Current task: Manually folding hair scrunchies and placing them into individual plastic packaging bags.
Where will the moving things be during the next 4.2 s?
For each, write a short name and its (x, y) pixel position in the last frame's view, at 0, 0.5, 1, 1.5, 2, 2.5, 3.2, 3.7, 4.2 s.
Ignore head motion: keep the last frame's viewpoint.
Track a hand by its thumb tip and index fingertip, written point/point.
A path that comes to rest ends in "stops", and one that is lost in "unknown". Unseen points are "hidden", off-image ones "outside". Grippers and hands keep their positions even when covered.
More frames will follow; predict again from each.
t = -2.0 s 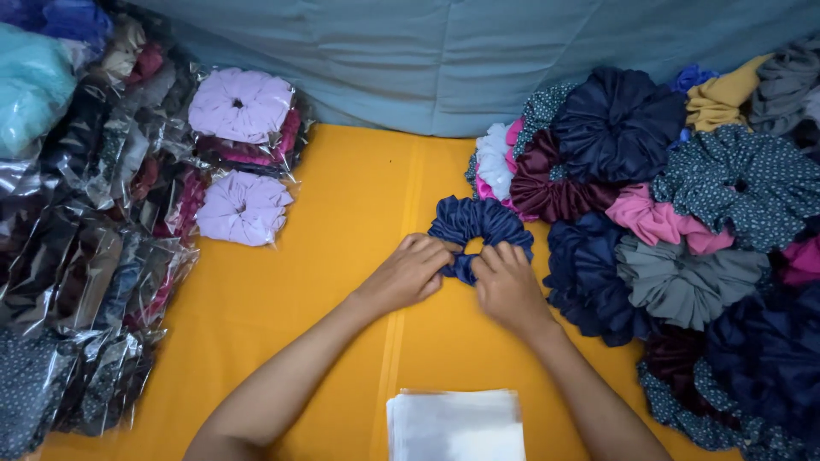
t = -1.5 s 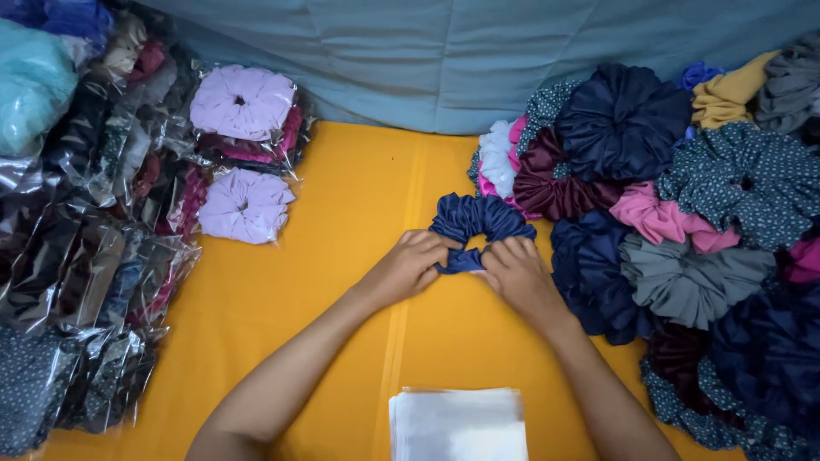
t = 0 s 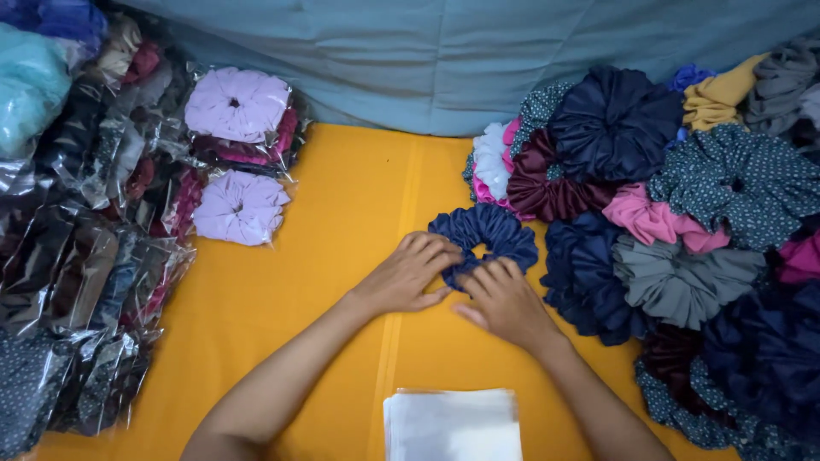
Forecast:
left hand: (454, 290)/(459, 264) (446, 271)/(454, 267) (457, 288)/(463, 272) (446, 271)/(455, 269) (439, 264)/(451, 265) (442, 264)/(458, 269) (448, 280)/(463, 272) stops
right hand: (455, 304)/(461, 283) (498, 282)/(488, 283) (468, 293)/(475, 289) (492, 288)/(494, 282) (485, 282)/(482, 280) (465, 298)/(474, 272) (469, 290)/(481, 282) (503, 276)/(496, 281) (470, 290)/(474, 287)

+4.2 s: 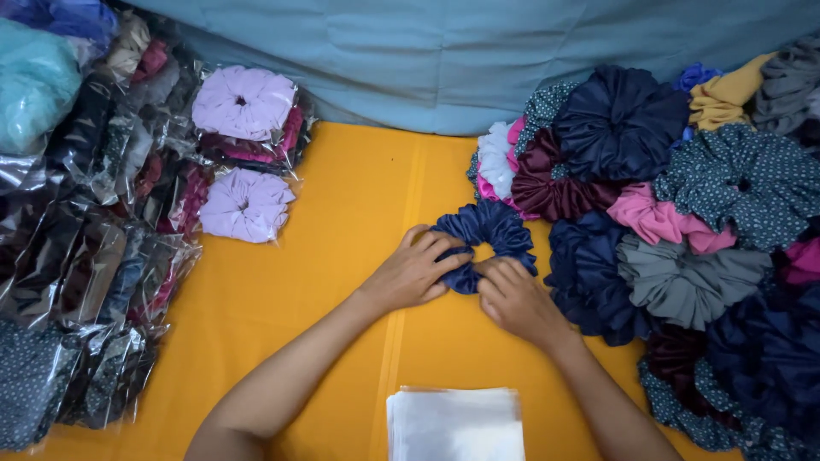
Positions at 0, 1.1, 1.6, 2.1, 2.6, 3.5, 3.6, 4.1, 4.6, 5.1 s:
left hand: (451, 280)/(465, 261) (452, 270)/(462, 253) (451, 261)/(462, 254) (454, 262)/(457, 259) (445, 256)/(451, 253) (451, 266)/(464, 269) (460, 276)/(464, 269) (453, 265)/(462, 263) (458, 282)/(468, 275) (463, 289)/(464, 279)
right hand: (474, 289)/(478, 286) (511, 274)/(503, 281) (491, 280)/(497, 284) (478, 287)/(480, 267) (485, 286)/(492, 291) (499, 272)/(482, 268) (497, 272)/(490, 271) (500, 279)/(481, 279) (468, 305)/(482, 285) (493, 286)/(493, 296)

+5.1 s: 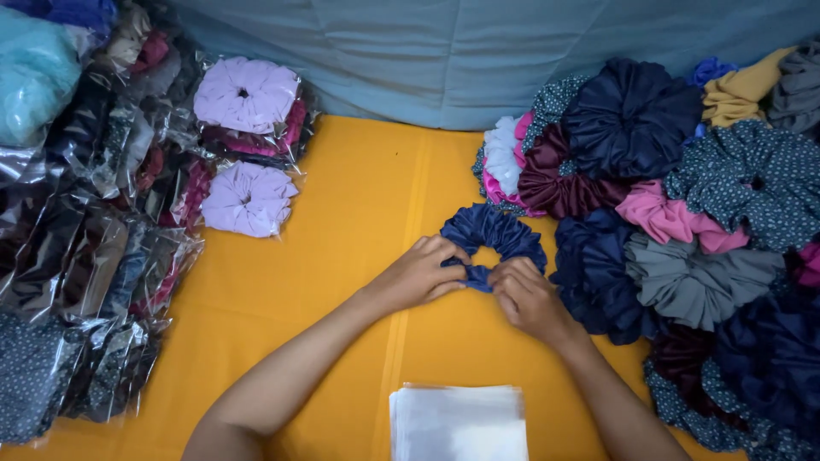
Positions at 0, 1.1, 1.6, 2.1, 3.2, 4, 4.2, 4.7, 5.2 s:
left hand: (465, 286)/(466, 276) (457, 282)/(465, 277) (458, 296)/(465, 271) (456, 287)/(468, 273) (464, 279)/(463, 274) (458, 269)/(464, 260) (455, 269)/(460, 259) (464, 278)/(464, 269) (442, 274)/(454, 259)
right hand: (495, 284)/(495, 293) (492, 294)/(493, 284) (472, 286)/(479, 286) (463, 294)/(468, 273) (493, 283)/(496, 280) (478, 280)/(473, 276) (475, 296)/(475, 293) (464, 295)/(473, 267) (492, 282)/(480, 285)

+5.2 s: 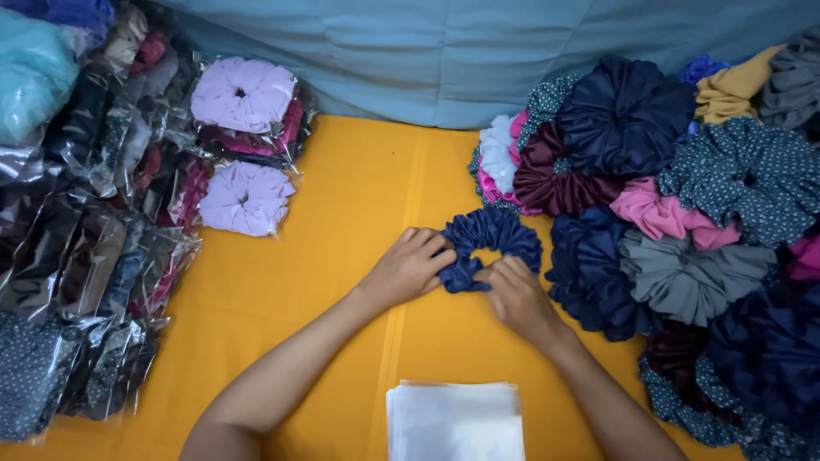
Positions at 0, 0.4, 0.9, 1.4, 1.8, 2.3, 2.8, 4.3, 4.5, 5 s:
left hand: (441, 272)/(453, 258) (452, 279)/(469, 271) (446, 265)/(460, 262) (443, 266)/(457, 264) (447, 255)/(443, 254) (460, 278)/(461, 264) (433, 268)/(431, 272) (452, 280)/(451, 260) (445, 277)/(448, 265) (448, 261)/(454, 252)
right hand: (490, 280)/(479, 283) (501, 268)/(495, 290) (493, 280)/(498, 285) (500, 272)/(499, 275) (496, 268)/(487, 259) (474, 292)/(480, 287) (477, 284)/(487, 281) (467, 290)/(470, 268) (466, 297)/(482, 289) (503, 271)/(486, 278)

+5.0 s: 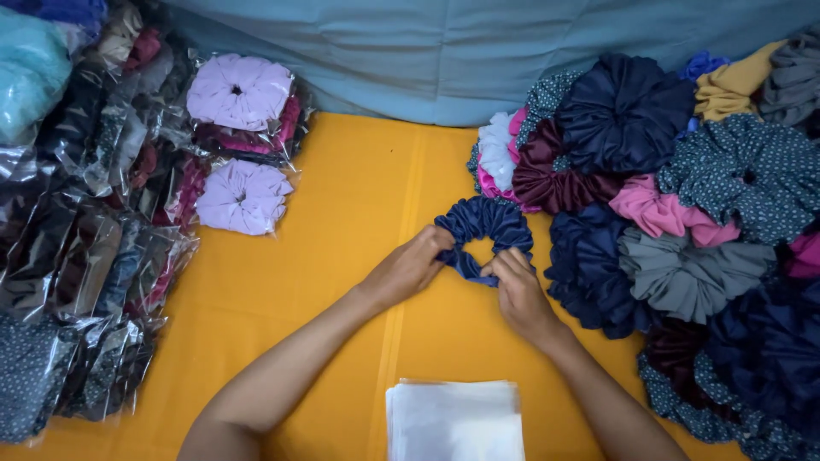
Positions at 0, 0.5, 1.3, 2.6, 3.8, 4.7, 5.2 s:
left hand: (446, 260)/(453, 251) (438, 261)/(461, 256) (465, 270)/(461, 268) (450, 256)/(457, 246) (467, 275)/(462, 268) (448, 264)/(460, 256) (449, 261)/(460, 258)
right hand: (502, 270)/(485, 277) (493, 271)/(488, 273) (482, 276)/(481, 261) (498, 258)/(510, 263) (481, 280)/(493, 279) (526, 260)/(507, 264) (525, 259)/(508, 267)

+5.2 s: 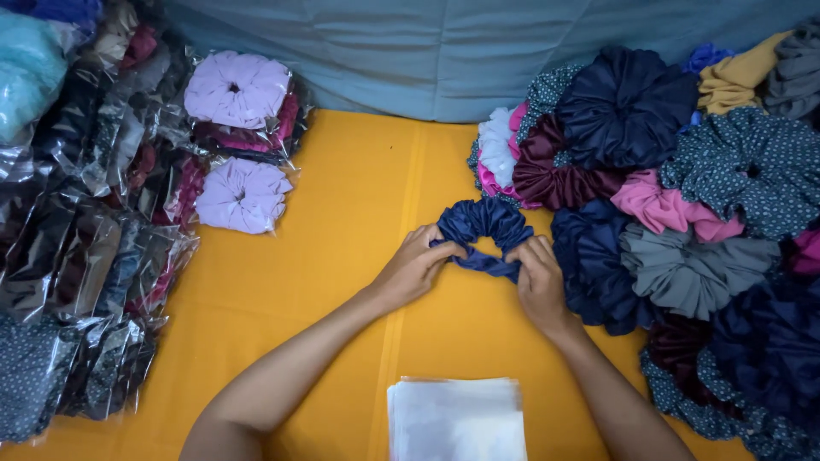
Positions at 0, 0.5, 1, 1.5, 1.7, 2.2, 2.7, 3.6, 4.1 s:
left hand: (450, 258)/(462, 254) (461, 262)/(454, 257) (462, 265)/(464, 266) (452, 258)/(457, 254) (447, 254)/(470, 241) (451, 260)/(464, 251) (454, 255)/(453, 249) (466, 273)/(472, 247) (467, 271)/(480, 251)
right hand: (526, 255)/(510, 263) (495, 262)/(501, 264) (480, 281)/(473, 255) (492, 268)/(496, 268) (503, 263)/(507, 267) (494, 269)/(509, 270) (498, 264)/(511, 270) (493, 271)/(497, 270) (495, 270)/(493, 260)

